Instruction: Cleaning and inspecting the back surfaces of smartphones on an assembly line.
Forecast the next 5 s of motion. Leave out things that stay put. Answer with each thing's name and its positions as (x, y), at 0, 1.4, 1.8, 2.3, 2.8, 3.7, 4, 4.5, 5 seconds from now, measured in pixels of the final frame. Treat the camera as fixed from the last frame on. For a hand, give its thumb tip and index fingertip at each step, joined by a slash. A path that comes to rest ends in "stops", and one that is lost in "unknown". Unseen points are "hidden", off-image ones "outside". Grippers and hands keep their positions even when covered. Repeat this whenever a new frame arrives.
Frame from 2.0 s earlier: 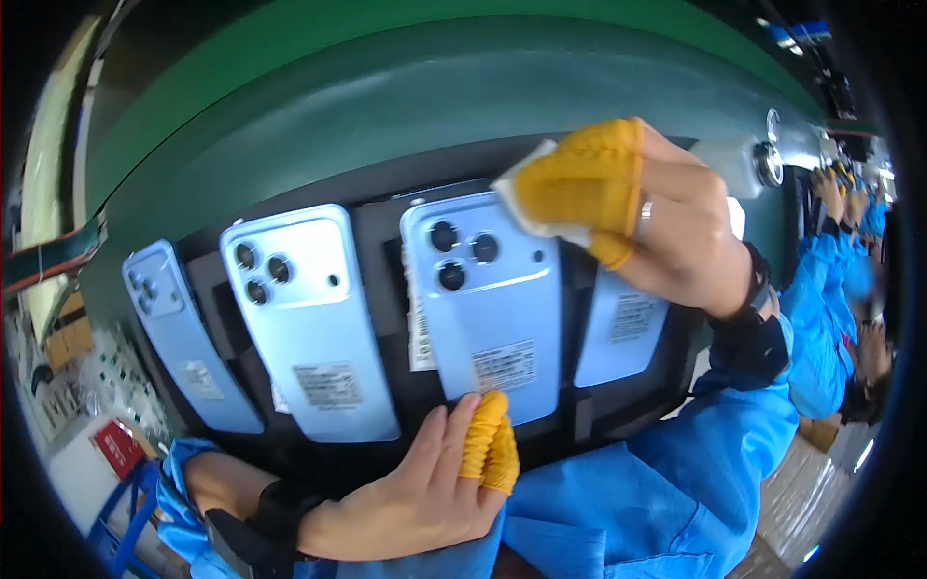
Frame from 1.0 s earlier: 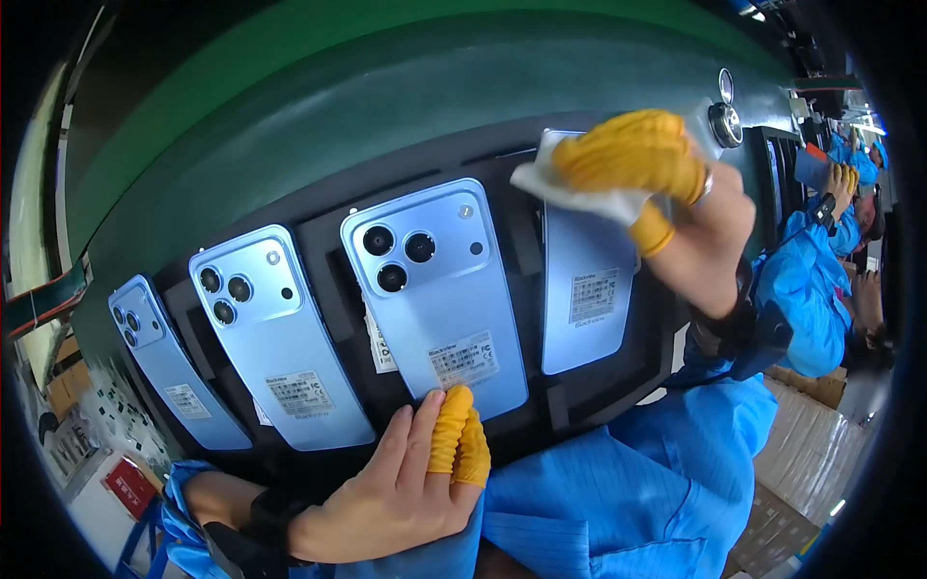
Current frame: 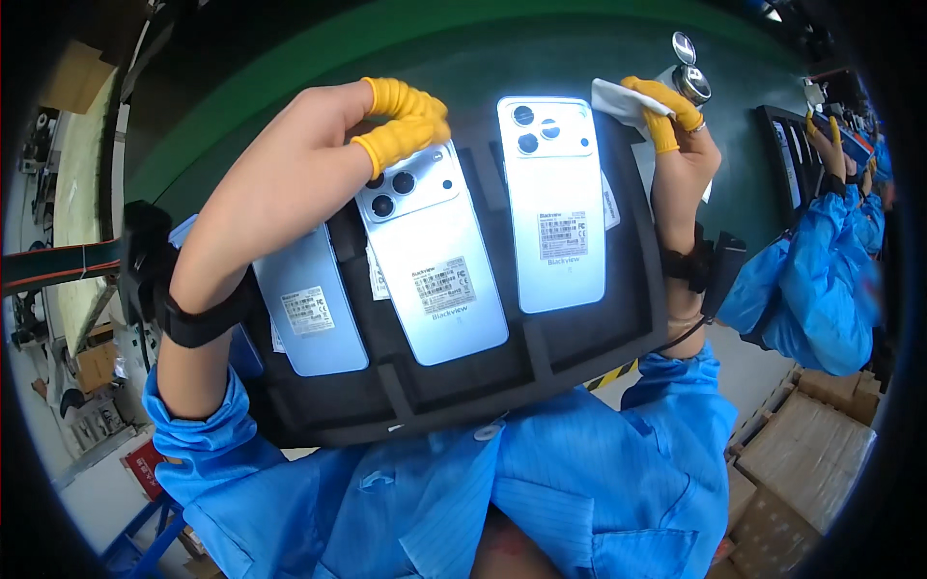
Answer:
white cleaning wipe: (626, 101) (623, 105) (625, 106) (622, 105) (617, 110) (614, 111) (613, 110) (622, 98) (406, 135)
light blue smartphone: (435, 253) (434, 277) (444, 309) (460, 328) (382, 209) (412, 257) (414, 254) (414, 221) (410, 230)
left hand: (415, 150)/(415, 114) (391, 335)/(411, 194) (394, 371)/(416, 254) (416, 387)/(421, 301) (368, 248)/(358, 91) (377, 300)/(406, 203) (376, 287)/(401, 173) (377, 211)/(373, 110) (420, 394)/(426, 377)
right hand: (642, 109)/(642, 85) (642, 112)/(644, 87) (641, 113)/(646, 89) (639, 114)/(644, 91) (634, 117)/(631, 92) (633, 119)/(627, 94) (630, 118)/(625, 95) (644, 98)/(642, 74) (451, 132)/(440, 118)

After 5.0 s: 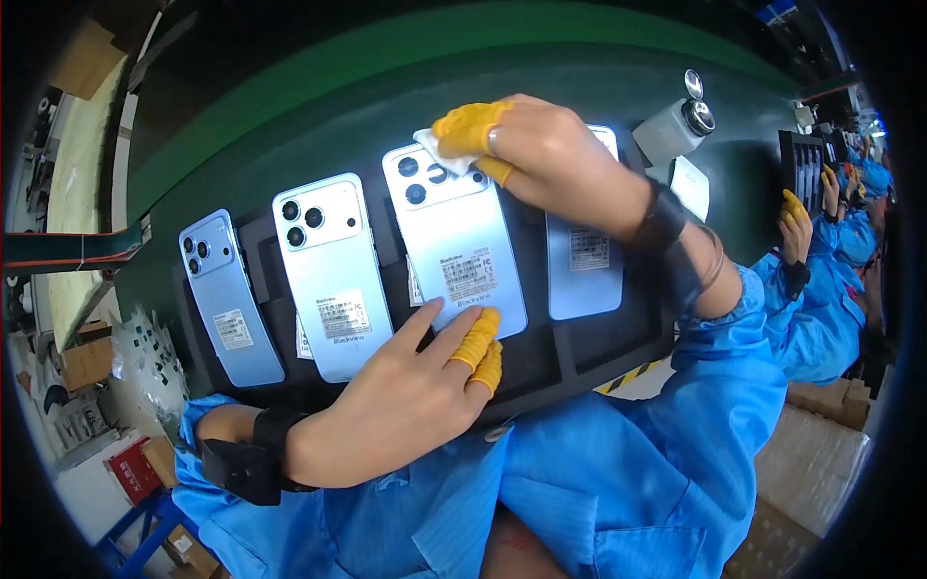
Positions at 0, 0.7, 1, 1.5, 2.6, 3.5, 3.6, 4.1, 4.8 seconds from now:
white cleaning wipe: (446, 151) (461, 210) (469, 208) (450, 211) (618, 109) (588, 128) (571, 126) (559, 104) (691, 87)
left hand: (449, 401)/(455, 384) (456, 403)/(457, 388) (451, 406)/(453, 392) (453, 405)/(457, 386) (444, 391)/(455, 372) (530, 368)/(544, 334) (544, 371)/(554, 338) (523, 361)/(544, 332) (183, 361)/(189, 332)
right hand: (488, 151)/(479, 137) (509, 236)/(497, 229) (509, 233)/(504, 226) (495, 223)/(495, 213) (632, 124)/(623, 96) (607, 148)/(595, 121) (591, 135)/(577, 111) (572, 92)/(561, 76) (722, 85)/(703, 47)

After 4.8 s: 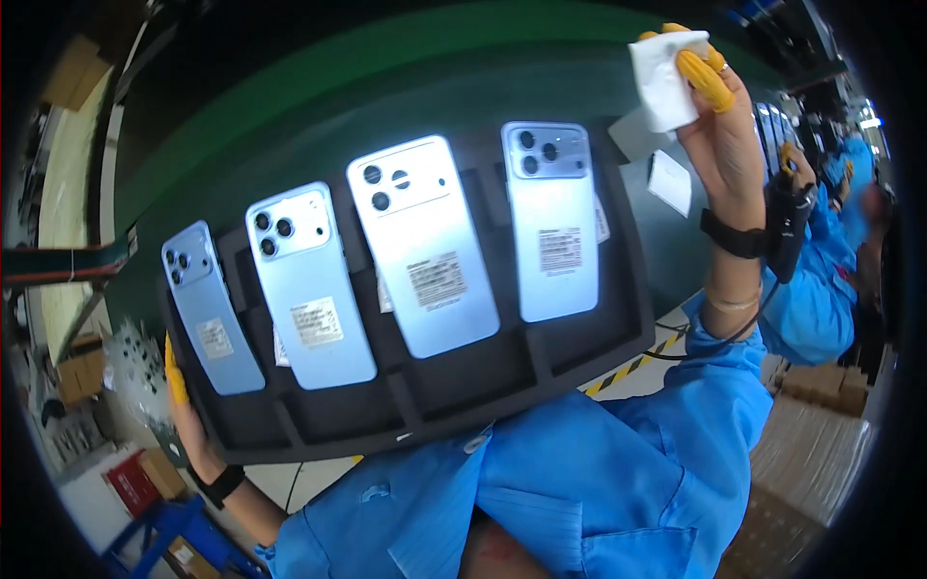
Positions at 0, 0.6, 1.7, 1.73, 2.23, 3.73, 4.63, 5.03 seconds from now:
white cleaning wipe: (666, 80) (386, 130) (384, 209) (379, 183) (386, 160) (397, 163) (441, 203) (362, 180)
black foam tray: (406, 289) (424, 301) stops
left hand: (172, 367)/(178, 338) (257, 396)/(193, 331) (430, 377)/(448, 333) (430, 379)/(448, 335) (433, 386)/(448, 342) (440, 386)/(443, 342) (383, 259)/(390, 205) (300, 186)/(322, 177)
right hand: (698, 76)/(679, 38) (405, 138)/(363, 102) (410, 196)/(383, 199) (398, 182)/(369, 184) (415, 159)/(390, 149) (430, 186)/(410, 172) (446, 160)/(417, 151) (450, 199)/(423, 177)

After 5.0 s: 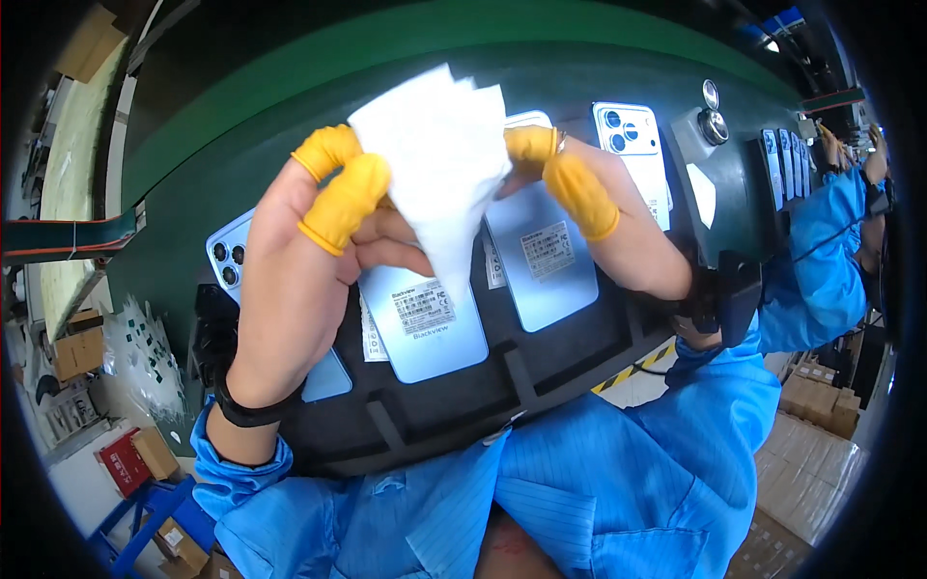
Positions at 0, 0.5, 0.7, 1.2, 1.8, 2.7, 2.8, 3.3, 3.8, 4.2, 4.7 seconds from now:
white cleaning wipe: (435, 162) (460, 167) (456, 196) (480, 241) (470, 268) (359, 165) (350, 210) (420, 188) (447, 147) (408, 187) (364, 196)
left hand: (370, 160)/(387, 154) (433, 214)/(366, 91) (423, 216)/(371, 99) (432, 244)/(424, 172) (455, 260)/(449, 180) (468, 392)/(487, 358) (469, 392)/(485, 357) (466, 387)/(483, 353) (462, 390)/(483, 352) (474, 390)/(484, 356) (464, 392)/(481, 358)
right hand: (527, 193)/(492, 166) (511, 203)/(511, 95) (515, 218)/(508, 126) (503, 218)/(506, 185) (502, 237)/(472, 208) (408, 182)/(377, 168) (421, 227)/(401, 222) (454, 207)/(420, 187) (445, 147)/(433, 105) (454, 224)/(439, 217) (436, 228)/(425, 222)

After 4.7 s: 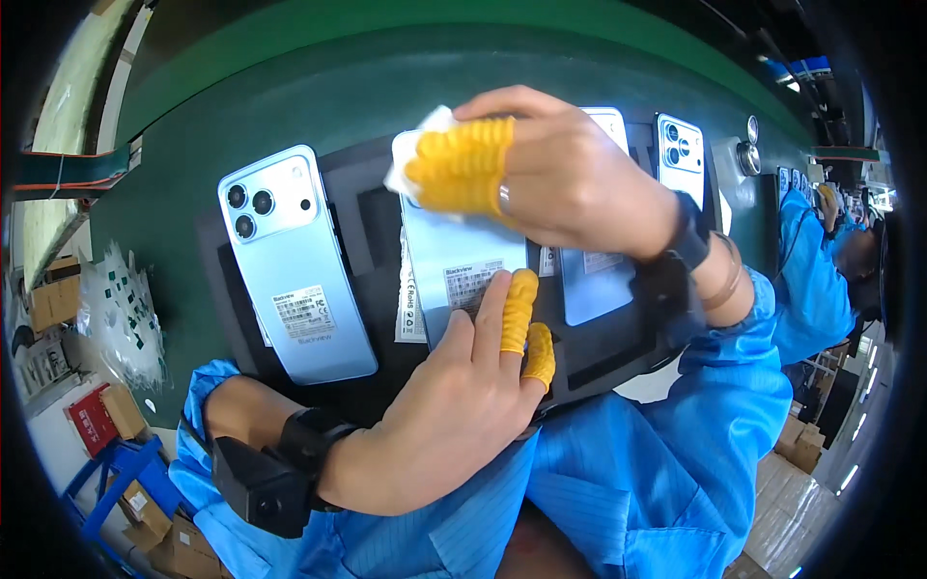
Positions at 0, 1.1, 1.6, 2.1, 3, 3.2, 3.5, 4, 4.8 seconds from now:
white cleaning wipe: (423, 156) (509, 252) (501, 248) (511, 152) (402, 164) (495, 206) (407, 175) (410, 158) (491, 254)
right hand: (499, 205)/(489, 198) (551, 269)/(535, 248) (551, 269)/(542, 258) (539, 162)/(521, 147) (462, 199)/(445, 191) (535, 195)/(517, 196) (470, 194)/(469, 184) (476, 179)/(452, 164) (522, 263)/(504, 251)

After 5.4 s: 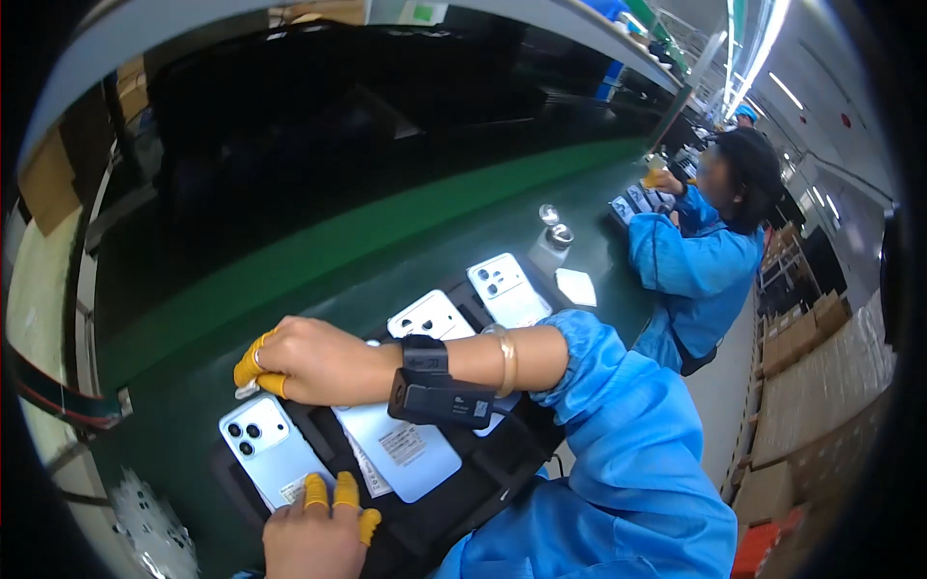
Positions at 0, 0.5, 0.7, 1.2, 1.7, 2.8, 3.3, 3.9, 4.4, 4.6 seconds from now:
white cleaning wipe: (248, 388) (263, 403) (249, 409) (236, 431) (243, 422) (296, 450) (256, 383) (285, 392) (326, 423) (303, 393)
left hand: (366, 513)/(341, 475) (394, 521)/(367, 480) (393, 522)/(368, 485) (387, 516)/(385, 478) (398, 515)/(395, 479) (386, 517)/(385, 474) stops
right hand: (267, 382)/(257, 375) (278, 395)/(271, 391) (273, 396)/(258, 391) (276, 433)/(264, 433) (281, 428)/(269, 429) (340, 441)/(316, 446) (288, 380)/(259, 378) (306, 382)/(278, 377) (353, 427)/(341, 434) (325, 378)/(301, 385)

